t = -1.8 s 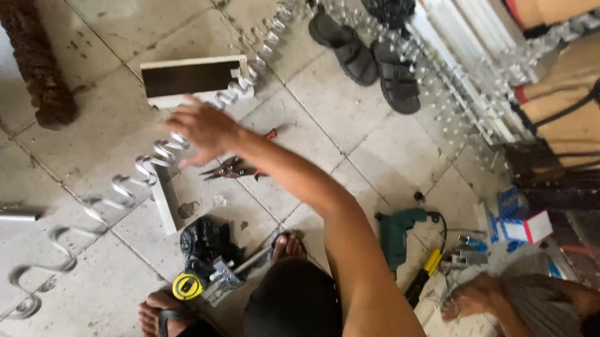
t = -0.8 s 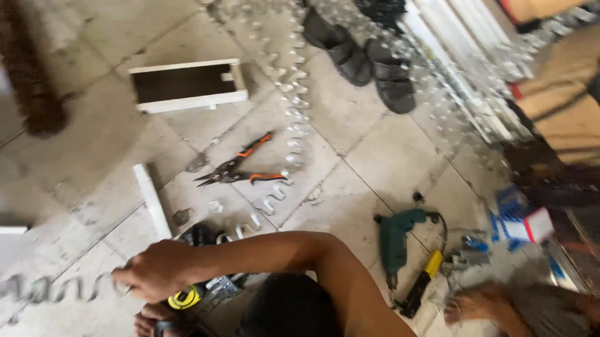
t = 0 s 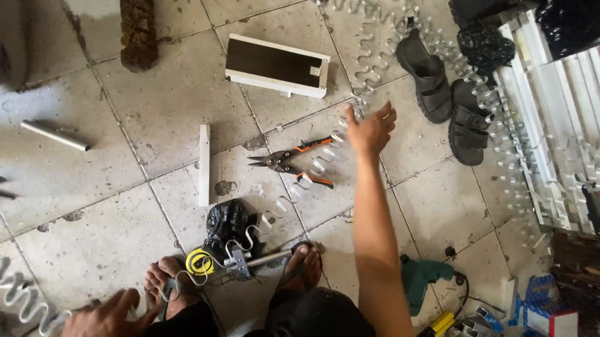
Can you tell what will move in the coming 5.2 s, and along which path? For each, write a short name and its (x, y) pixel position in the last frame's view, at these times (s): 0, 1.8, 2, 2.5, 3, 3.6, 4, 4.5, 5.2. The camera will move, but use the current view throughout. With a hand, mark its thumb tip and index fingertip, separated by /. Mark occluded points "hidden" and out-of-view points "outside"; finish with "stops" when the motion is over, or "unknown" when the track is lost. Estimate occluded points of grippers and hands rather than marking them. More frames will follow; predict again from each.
long wavy metal strip: (255, 227) outside (323, 219) (276, 306) (272, 312) (265, 311) (280, 275) (273, 270) (279, 273)
left hand: (165, 292)/(127, 318) (212, 248)/(260, 135) (274, 172)/(299, 161) (257, 215)/(269, 218) (249, 209)/(238, 219) (261, 186)/(259, 200) (261, 180)/(266, 176) (266, 173)/(259, 165) (271, 182)/(264, 178)
right hand: (347, 105)/(391, 102) (381, 180)/(371, 157) (354, 229)/(340, 209) (354, 177)/(340, 132) (327, 168)/(322, 180) (311, 173)/(303, 168) (292, 168)/(287, 167) (316, 153)/(298, 149) (296, 163)/(294, 174)

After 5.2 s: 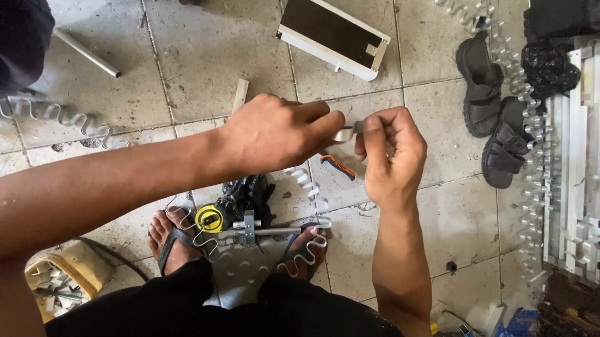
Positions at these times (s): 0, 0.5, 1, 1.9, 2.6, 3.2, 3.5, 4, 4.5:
long wavy metal strip: (319, 234) (339, 223) (369, 143) (392, 236) (386, 242) (383, 239) (383, 241) (372, 237) (354, 235)
left hand: (331, 136)/(325, 129) (349, 145)/(350, 107) (376, 85)/(366, 74) (421, 82)/(407, 60) (459, 65)/(453, 67) (447, 118)/(439, 96) (480, 107)/(472, 114) (442, 95)/(431, 91) (433, 142)/(425, 141)
right hand: (371, 119)/(360, 132) (390, 110)/(376, 132) (417, 96)/(385, 91) (474, 15)/(452, 27) (510, 46)/(483, 31) (480, 59)/(469, 61) (495, 55)/(482, 53) (420, 121)/(413, 119) (450, 89)/(442, 82)

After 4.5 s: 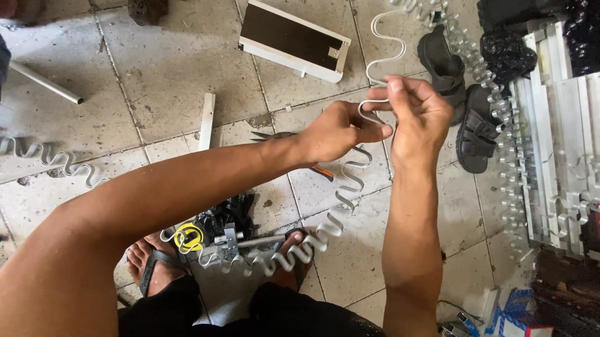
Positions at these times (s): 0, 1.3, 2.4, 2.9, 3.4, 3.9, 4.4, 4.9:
long wavy metal strip: (323, 234) (305, 207) (298, 177) (299, 171) (359, 117) (346, 125) (353, 122) (343, 121)
left hand: (388, 134)/(383, 134) (379, 132)/(372, 135) (371, 136)/(371, 140) (371, 125)/(357, 118) (364, 130)/(367, 138) (368, 103)/(359, 118) (346, 141)/(363, 144) (370, 119)/(365, 119)
right hand: (394, 81)/(388, 76) (397, 126)/(371, 126) (388, 130)/(374, 125) (369, 138)/(362, 140) (386, 118)/(372, 115) (356, 138)/(347, 127) (388, 122)/(366, 117) (339, 143)/(337, 134)

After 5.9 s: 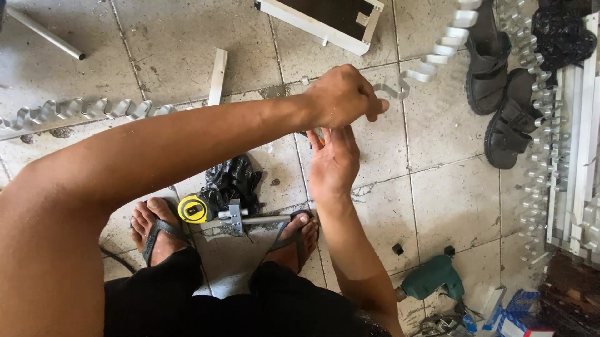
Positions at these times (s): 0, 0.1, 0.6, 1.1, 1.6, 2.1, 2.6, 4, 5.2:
long wavy metal strip: (361, 101) (360, 101) (349, 104) (337, 98) (334, 106) (309, 106) (294, 102) (279, 109) (274, 118)
orange and black tin snips: (314, 131) (314, 131) (314, 131) (314, 131) (314, 131) (314, 131) (314, 131) (296, 161) (290, 169)
left hand: (377, 104)/(381, 118) (375, 98)/(376, 109) (350, 113)/(344, 131) (361, 98)/(362, 111) (363, 90)/(349, 91) (307, 127)/(299, 132) (283, 127)/(284, 114) (266, 117)/(264, 112) (265, 128)/(264, 126)
right hand: (342, 123)/(338, 110) (350, 122)/(346, 113) (382, 112)/(373, 103) (347, 127)/(331, 109) (340, 119)/(341, 116) (327, 115)/(334, 104) (320, 160)/(332, 109) (287, 212)/(285, 167) (278, 205)/(282, 196)

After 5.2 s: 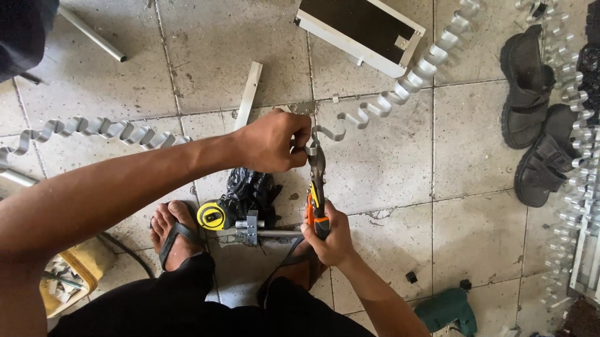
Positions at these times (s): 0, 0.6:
long wavy metal strip: (309, 142) (209, 122)
orange and black tin snips: (317, 190) (341, 204)
right hand: (302, 226)/(306, 217) (341, 228)/(367, 207)

